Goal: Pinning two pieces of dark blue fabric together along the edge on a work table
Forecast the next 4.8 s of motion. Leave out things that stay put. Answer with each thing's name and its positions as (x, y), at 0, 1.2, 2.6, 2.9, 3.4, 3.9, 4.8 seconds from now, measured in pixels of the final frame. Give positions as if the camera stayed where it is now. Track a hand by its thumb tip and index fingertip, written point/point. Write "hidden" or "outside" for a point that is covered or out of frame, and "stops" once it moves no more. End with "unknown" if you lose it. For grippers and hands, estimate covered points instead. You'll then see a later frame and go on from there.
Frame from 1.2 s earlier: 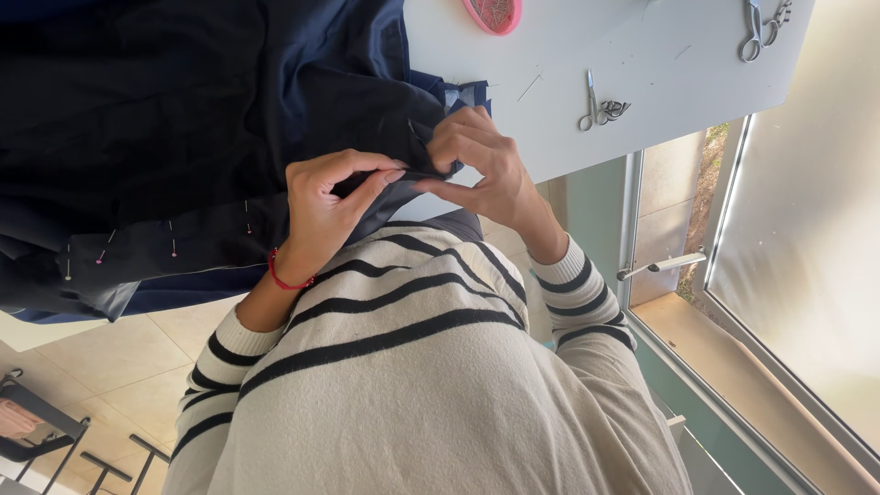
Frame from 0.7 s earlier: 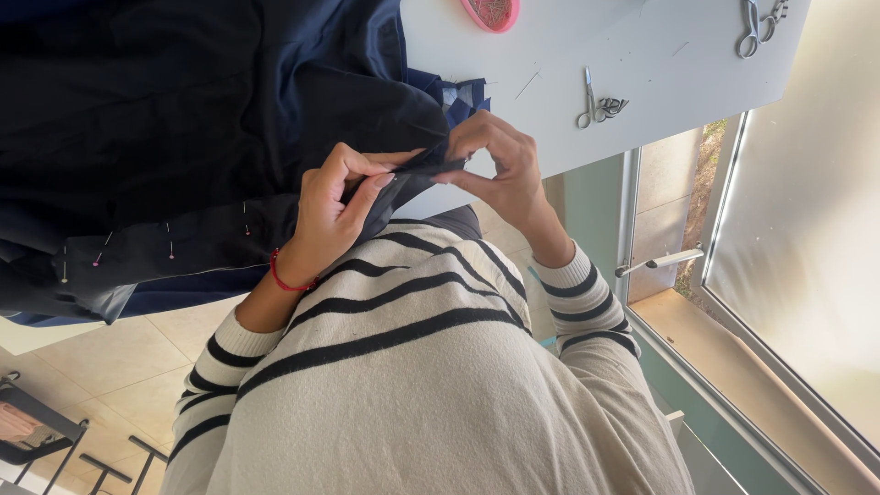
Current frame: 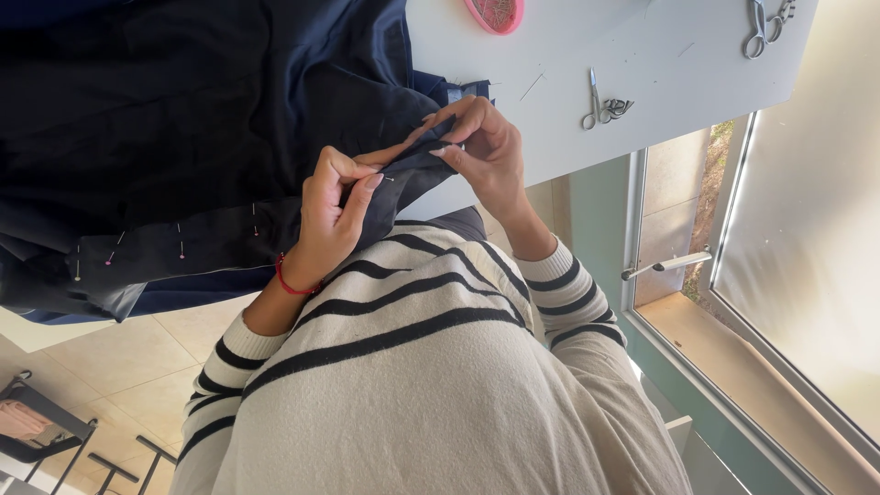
dark blue fabric pieces: (227, 142) (212, 146) (224, 99) (219, 101) (211, 109) (195, 124) (199, 126)
sewing pin: hidden hidden hidden hidden hidden outside (405, 156)
left hand: (374, 174)/(372, 180) (426, 171)/(386, 122) (402, 137)/(394, 139) (402, 136)/(394, 141) (400, 138)/(393, 143) (399, 141)/(393, 139) (386, 146)/(389, 147)
right hand: (435, 145)/(453, 142) (427, 142)/(450, 123) outside outside outside outside (410, 165)/(414, 159)

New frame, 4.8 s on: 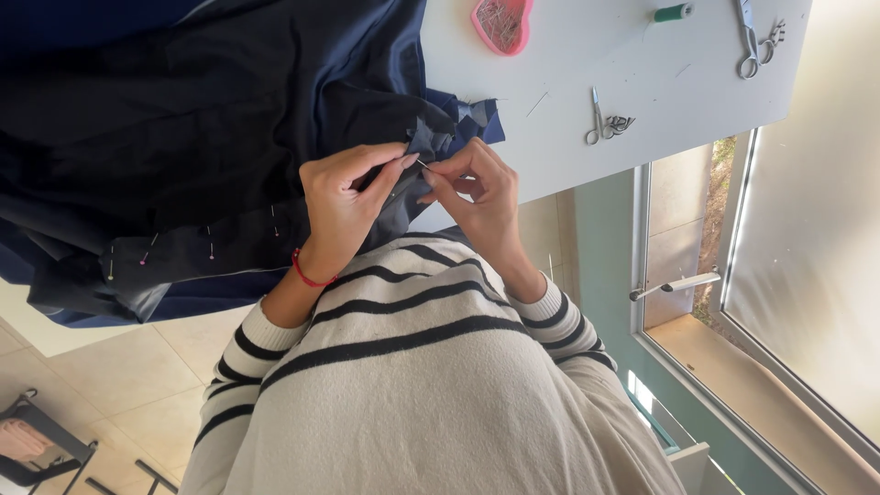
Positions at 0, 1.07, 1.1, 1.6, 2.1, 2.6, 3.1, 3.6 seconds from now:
dark blue fabric pieces: (241, 135) (237, 139) (236, 140) (230, 149) (206, 178) (199, 186) stops
left hand: (406, 155)/(410, 155) (419, 163)/(415, 155) (420, 163)/(415, 155) (419, 172)/(434, 166) (295, 250)/(281, 237) (170, 266)/(142, 251) (122, 263)/(86, 253) (104, 267)/(90, 282)
right hand: (427, 173)/(431, 168) (423, 178)/(435, 170) (423, 179)/(436, 170) (414, 185)/(429, 170) (511, 116)/(528, 123) (528, 114)/(538, 124) stops

